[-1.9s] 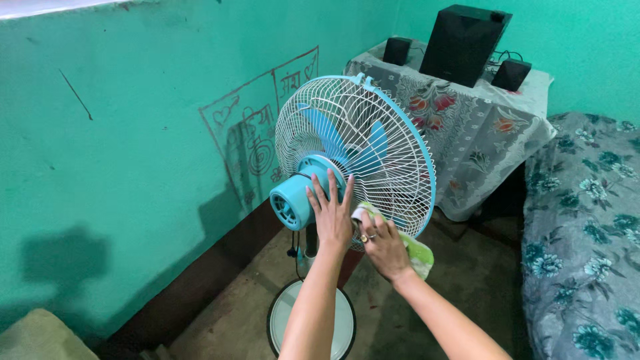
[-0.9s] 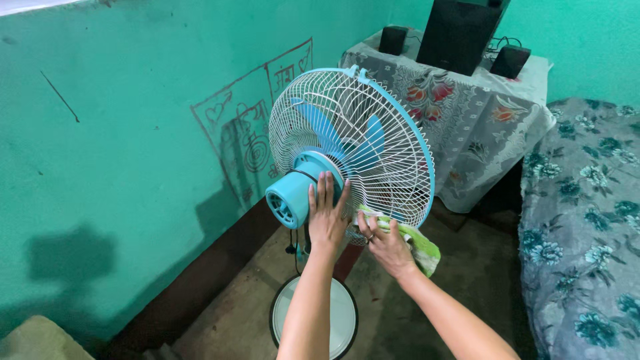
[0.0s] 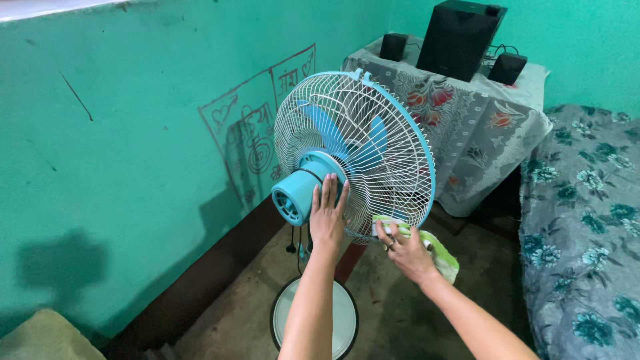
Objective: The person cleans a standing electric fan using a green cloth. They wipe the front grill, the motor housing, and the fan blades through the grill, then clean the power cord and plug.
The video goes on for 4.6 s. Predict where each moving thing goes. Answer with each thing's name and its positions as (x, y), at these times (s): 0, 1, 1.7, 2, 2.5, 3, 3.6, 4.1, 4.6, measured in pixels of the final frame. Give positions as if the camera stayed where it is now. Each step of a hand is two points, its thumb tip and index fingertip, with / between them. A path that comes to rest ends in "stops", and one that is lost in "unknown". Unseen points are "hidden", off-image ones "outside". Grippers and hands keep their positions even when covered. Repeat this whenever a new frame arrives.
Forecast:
green and white cloth: (430, 250) (414, 248) (421, 258) (392, 249) (399, 247) (416, 258) (374, 246) (381, 248) (394, 254)
left hand: (349, 222)/(346, 180) (335, 212)/(347, 183) (343, 219)/(341, 186) (344, 215)/(342, 186) (334, 215)/(341, 186) (329, 218)/(339, 188) (327, 214)/(330, 179) stops
right hand: (394, 248)/(393, 236) (376, 247)/(374, 234) (384, 262)/(388, 255) (357, 251)/(358, 241) (365, 241)/(353, 221) (382, 259)/(373, 244) (342, 255)/(344, 245) (348, 251)/(347, 237) (364, 263)/(362, 248)

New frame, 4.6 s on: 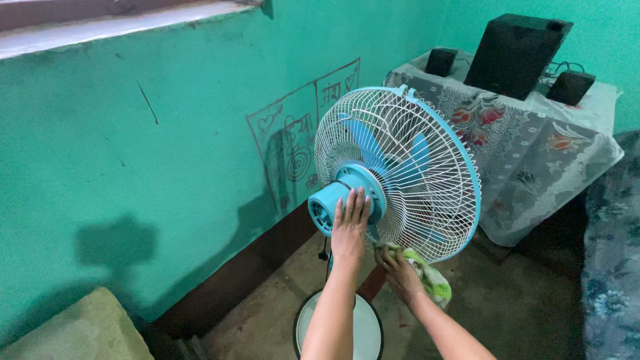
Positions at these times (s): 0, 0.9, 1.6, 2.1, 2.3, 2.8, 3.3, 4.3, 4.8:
green and white cloth: (428, 276) (391, 257) (389, 247) (401, 221) (407, 210) (392, 190) (405, 189) (392, 219) (400, 197)
left hand: (359, 226)/(366, 195) (363, 219)/(360, 186) (378, 188)/(379, 180) (366, 167)/(356, 154) (358, 164)/(355, 142) (358, 132)/(374, 103) (369, 126)/(373, 115) (369, 125)/(370, 120) (376, 131)/(368, 123)
right hand: (396, 282)/(395, 266) (387, 223)/(381, 213) (398, 203)/(392, 179) (409, 172)/(405, 157) (411, 147)/(413, 136) (395, 139)/(397, 115) (384, 151)/(392, 130) (364, 192)/(362, 176) (381, 166)/(380, 145)

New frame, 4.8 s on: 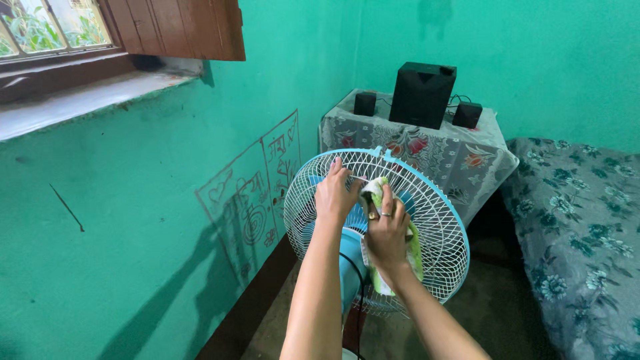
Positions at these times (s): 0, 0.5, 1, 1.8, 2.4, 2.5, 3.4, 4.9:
green and white cloth: (405, 245) (402, 262) (415, 256) (406, 248) (409, 251) (409, 250) (391, 246) (395, 205)
left hand: (360, 183)/(349, 175) (360, 182)/(349, 176) (363, 182)/(350, 178) (359, 184)/(353, 176) (360, 182)/(353, 175) (360, 183)/(352, 174) (318, 170)/(311, 156) (338, 179)/(336, 155)
right hand: (377, 218)/(372, 197) (368, 240)/(358, 221) (386, 229)/(379, 214) (364, 221)/(359, 200) (365, 230)/(358, 212) (366, 236)/(359, 221) (352, 199)/(348, 195) (346, 190)/(350, 188)

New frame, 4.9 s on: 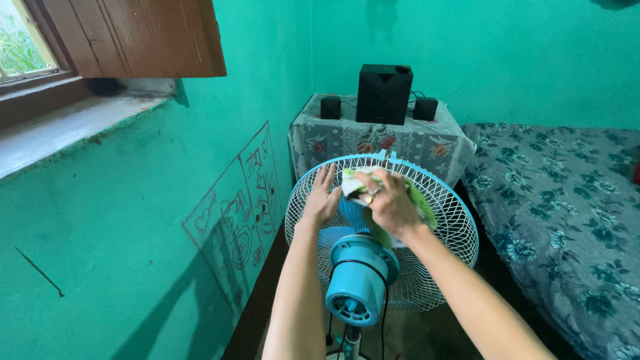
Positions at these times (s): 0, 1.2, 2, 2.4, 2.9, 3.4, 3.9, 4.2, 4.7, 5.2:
green and white cloth: (410, 206) (408, 237) (363, 229) (310, 222) (298, 215) (308, 231) (308, 241) (312, 247) (316, 255) (317, 261)
left hand: (340, 188)/(332, 164) (332, 187)/(339, 190) (326, 181)/(342, 187) (300, 181)/(277, 186) (341, 174)/(331, 157) (338, 198)/(332, 171) (338, 212)/(332, 182) (340, 216)/(332, 190) (345, 225)/(340, 201) (349, 238)/(343, 219)
right hand: (357, 198)/(360, 196) (365, 229)/(365, 224) (347, 210)/(339, 191) (355, 171)/(348, 159) (356, 175)/(359, 158) (356, 174)/(360, 158) (355, 174)/(359, 157) stops

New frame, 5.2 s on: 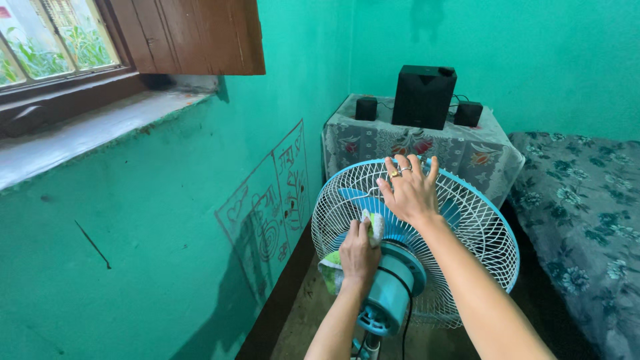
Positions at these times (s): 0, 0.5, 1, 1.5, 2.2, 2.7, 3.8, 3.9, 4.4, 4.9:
green and white cloth: (338, 260) (337, 268) (336, 245) (344, 203) (332, 240) (335, 251) (359, 246) (351, 237) (334, 215) (322, 245)
left hand: (372, 240)/(368, 220) (372, 247)/(368, 226) (334, 198)/(330, 203) (351, 169)/(340, 173) (352, 194)/(341, 190) (358, 209)/(348, 200) (355, 225)/(353, 225) (334, 212)/(338, 215) (337, 183)/(326, 184) (345, 203)/(336, 194)

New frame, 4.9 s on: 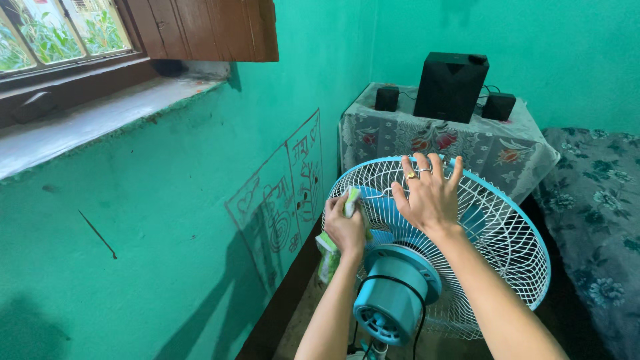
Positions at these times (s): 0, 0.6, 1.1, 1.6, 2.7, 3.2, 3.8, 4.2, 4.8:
green and white cloth: (331, 245) (334, 263) (352, 238) (343, 240) (338, 234) (340, 254) (337, 232) (339, 224) (338, 248)
left hand: (358, 203)/(349, 193) (366, 236)/(364, 216) (338, 211)/(327, 206) (340, 193)/(327, 194) (348, 205)/(341, 196) (362, 232)/(355, 221) (324, 194)/(316, 191) (340, 189)/(332, 185) (352, 214)/(339, 207)
right hand: (396, 184)/(407, 161) (396, 184)/(406, 161) (395, 187)/(405, 162) (388, 185)/(399, 162) (358, 201)/(357, 186) (362, 203)/(357, 185) (363, 201)/(358, 191) stops

